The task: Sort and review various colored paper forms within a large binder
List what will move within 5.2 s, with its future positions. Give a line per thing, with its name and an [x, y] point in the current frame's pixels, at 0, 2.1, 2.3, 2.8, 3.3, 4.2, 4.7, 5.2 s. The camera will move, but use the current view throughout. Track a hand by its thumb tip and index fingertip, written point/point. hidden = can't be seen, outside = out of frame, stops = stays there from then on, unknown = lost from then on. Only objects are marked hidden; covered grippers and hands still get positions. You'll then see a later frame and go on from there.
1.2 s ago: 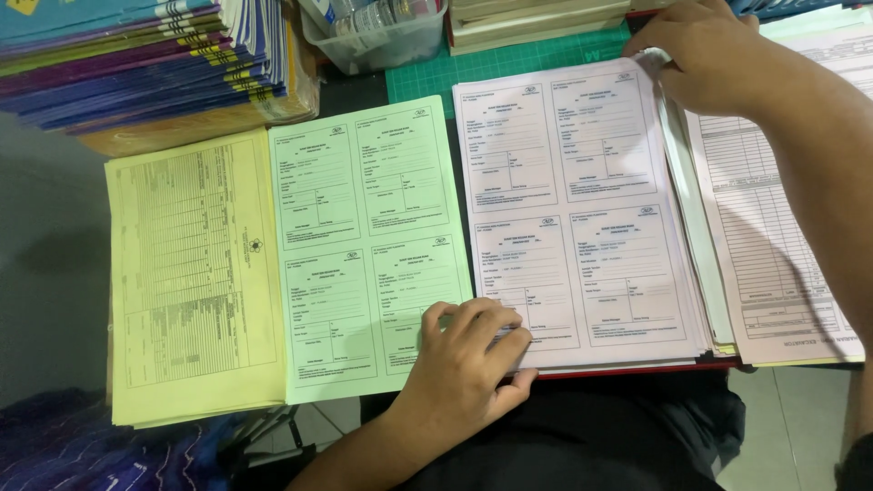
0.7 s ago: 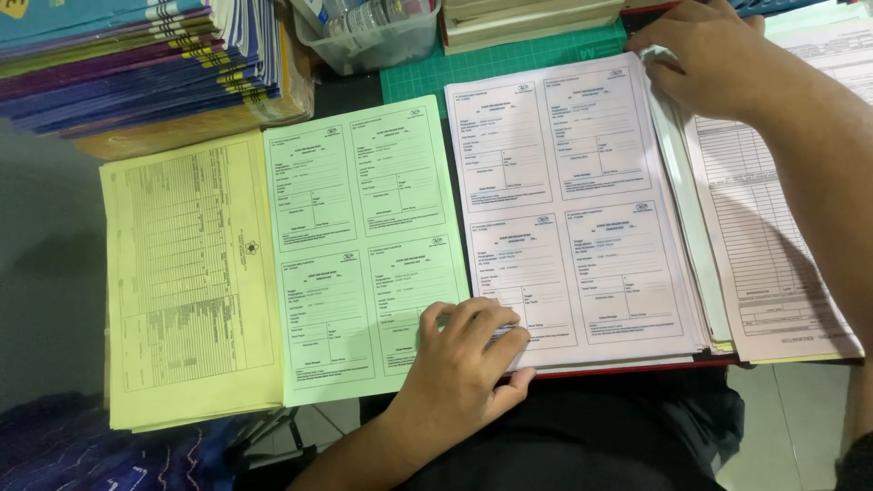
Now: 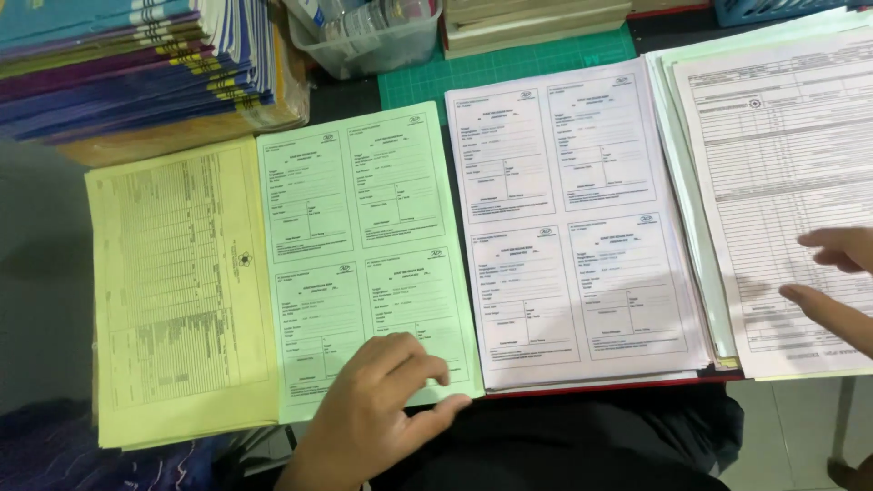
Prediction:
pink checklist form: [798, 198] [651, 180] [622, 147] [614, 218] [580, 224] [576, 226] stops
left hand: [467, 399]/[441, 384] [452, 360]/[429, 347] [455, 359]/[427, 351] [465, 367]/[432, 352] [467, 374]/[428, 354] stops
right hand: [783, 291]/[808, 235] outside/[841, 104] [782, 81]/[800, 55] [700, 79]/[663, 62] [641, 72]/[590, 75] [628, 83]/[584, 76] [598, 146]/[568, 96] [727, 287]/[729, 247]

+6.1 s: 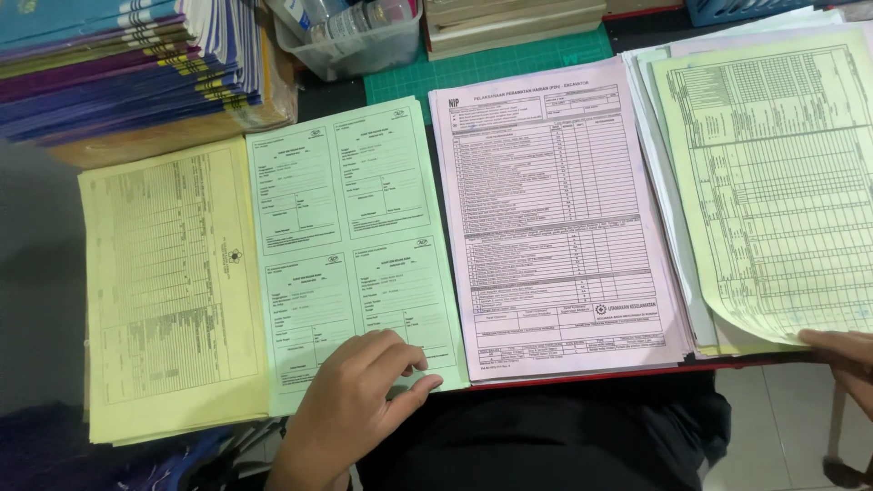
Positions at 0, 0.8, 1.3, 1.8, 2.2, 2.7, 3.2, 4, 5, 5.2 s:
yellow form with grid table: hidden hidden [461, 277] [190, 302] [152, 292] [174, 295] [178, 288] [163, 292] stops
green sheet with four small forms: hidden [668, 237] [668, 237] [668, 237] [668, 237] [668, 237] [668, 237] [775, 197] [454, 272] [394, 256]
left hand: [437, 379]/[417, 374] [431, 371]/[410, 366] [377, 338]/[397, 262] [133, 349]/[81, 280] [69, 309]/[36, 281] [100, 309]/[60, 295] [112, 295]/[60, 290] [359, 357]/[348, 318] [420, 335]/[432, 310] [338, 336]/[351, 313]

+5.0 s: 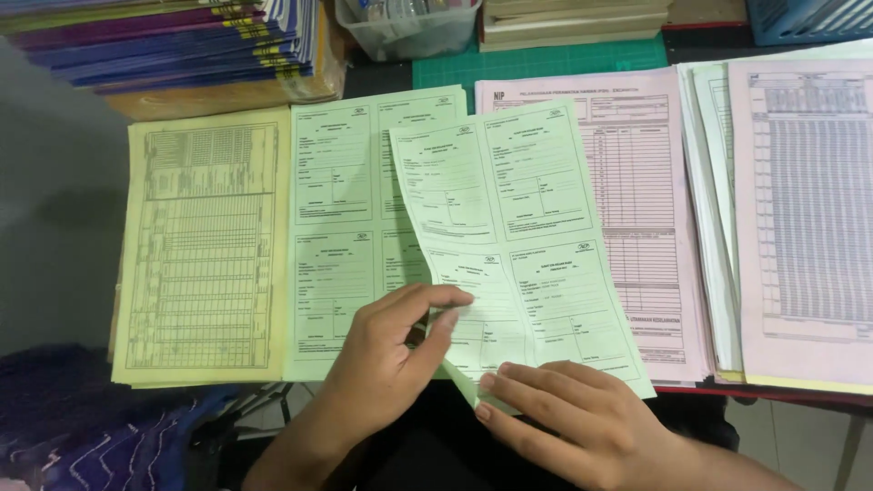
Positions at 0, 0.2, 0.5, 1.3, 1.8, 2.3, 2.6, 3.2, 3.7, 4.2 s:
green sheet with four small forms: [511, 252] [446, 232] [378, 227] [374, 236] stops
left hand: [455, 317]/[468, 294] [372, 309]/[386, 287] [299, 304]/[307, 271] [299, 313]/[305, 281] [303, 315]/[305, 281] [304, 315]/[297, 277] [303, 336]/[267, 280] [371, 392]/[368, 307] [395, 392]/[380, 309] [416, 355]/[407, 323]
right hand: [501, 444]/[488, 407] [536, 400]/[533, 348] [577, 347]/[572, 285] [573, 343]/[567, 295] [574, 342]/[567, 296] [574, 341]/[569, 297] [574, 341]/[568, 295] [574, 340]/[569, 296] [570, 342]/[567, 296] [760, 380]/[790, 312]

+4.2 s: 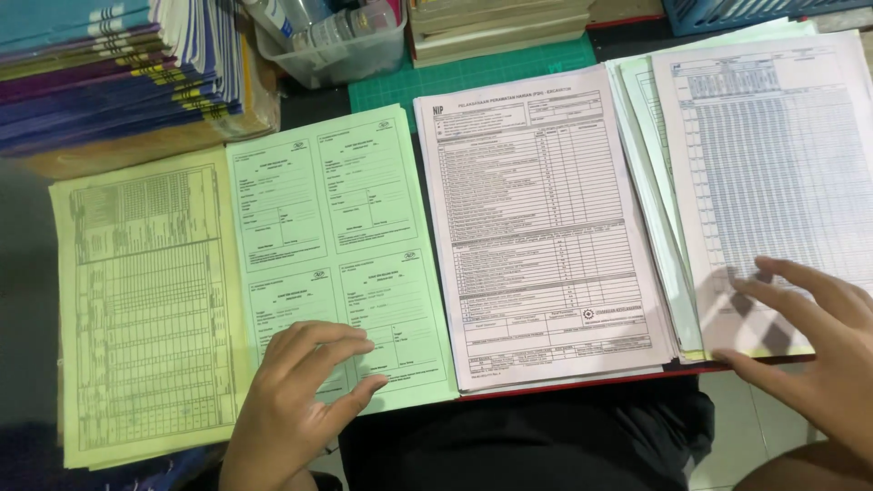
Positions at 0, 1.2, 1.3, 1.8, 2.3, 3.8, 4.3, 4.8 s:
pink form with dense number table: [777, 191] [775, 180] [774, 180] [770, 185] [773, 184] [530, 220] stops
left hand: [385, 382]/[372, 351] [426, 380]/[421, 348] [425, 379]/[421, 346] [424, 375]/[421, 341] [431, 378]/[429, 329] [462, 347]/[470, 332] [465, 347]/[472, 332] [475, 375]/[471, 345]
right hand: [721, 350]/[738, 281] [787, 340]/[775, 317] [788, 339]/[777, 317] [786, 344]/[789, 329] [773, 347]/[765, 345] [595, 362]/[580, 356] [595, 363]/[581, 355] [567, 374]/[577, 359]

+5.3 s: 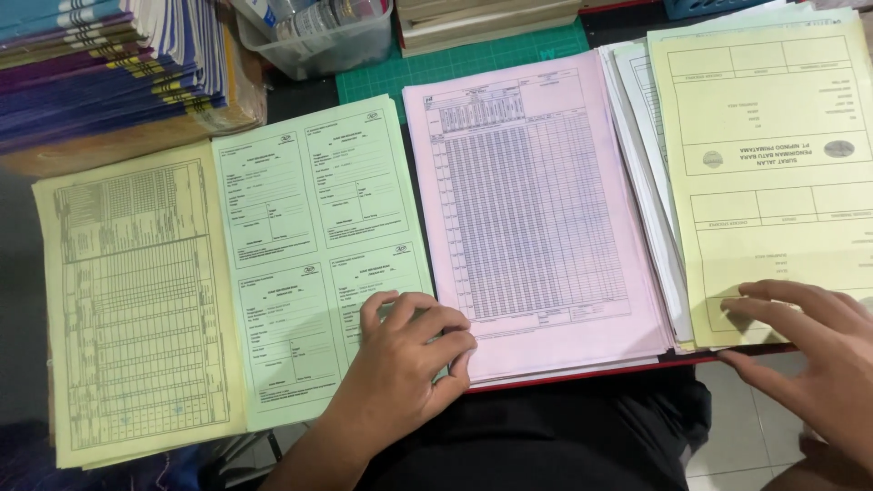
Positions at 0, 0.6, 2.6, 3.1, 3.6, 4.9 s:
yellow Surat Jalan form: [771, 184] [773, 181] [394, 367] [52, 322] [99, 325] [120, 308]
left hand: [464, 355]/[468, 354] [468, 356]/[465, 355] [231, 432]/[230, 414] outside [32, 436]/[11, 442] [85, 455]/[87, 427]
right hand: [723, 352]/[724, 303] [772, 342]/[765, 311] unknown

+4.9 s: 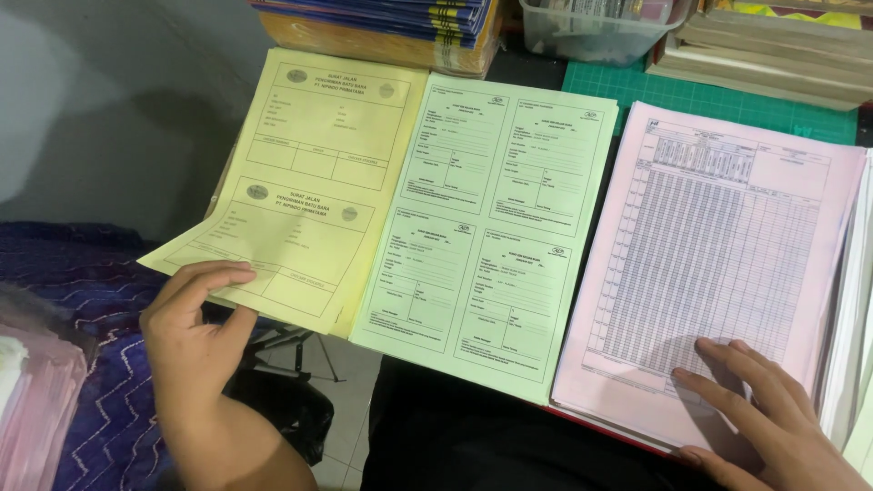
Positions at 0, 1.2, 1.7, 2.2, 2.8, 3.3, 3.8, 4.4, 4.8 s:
green sheet with two checklist tables: outside outside outside outside outside outside [677, 302] [476, 220] [479, 226]
left hand: [235, 297]/[250, 275] [431, 315]/[449, 309] [481, 323]/[501, 313] [471, 318]/[499, 308] [471, 317]/[501, 308] [493, 332]/[512, 304] [489, 352]/[527, 337] [354, 308]/[381, 286] [348, 305]/[379, 292]
right hand: [688, 456]/[681, 371] [851, 461]/outside outside outside outside [812, 486]/[822, 471] [549, 434]/[551, 406] [599, 395]/[596, 356] [598, 395]/[594, 355]

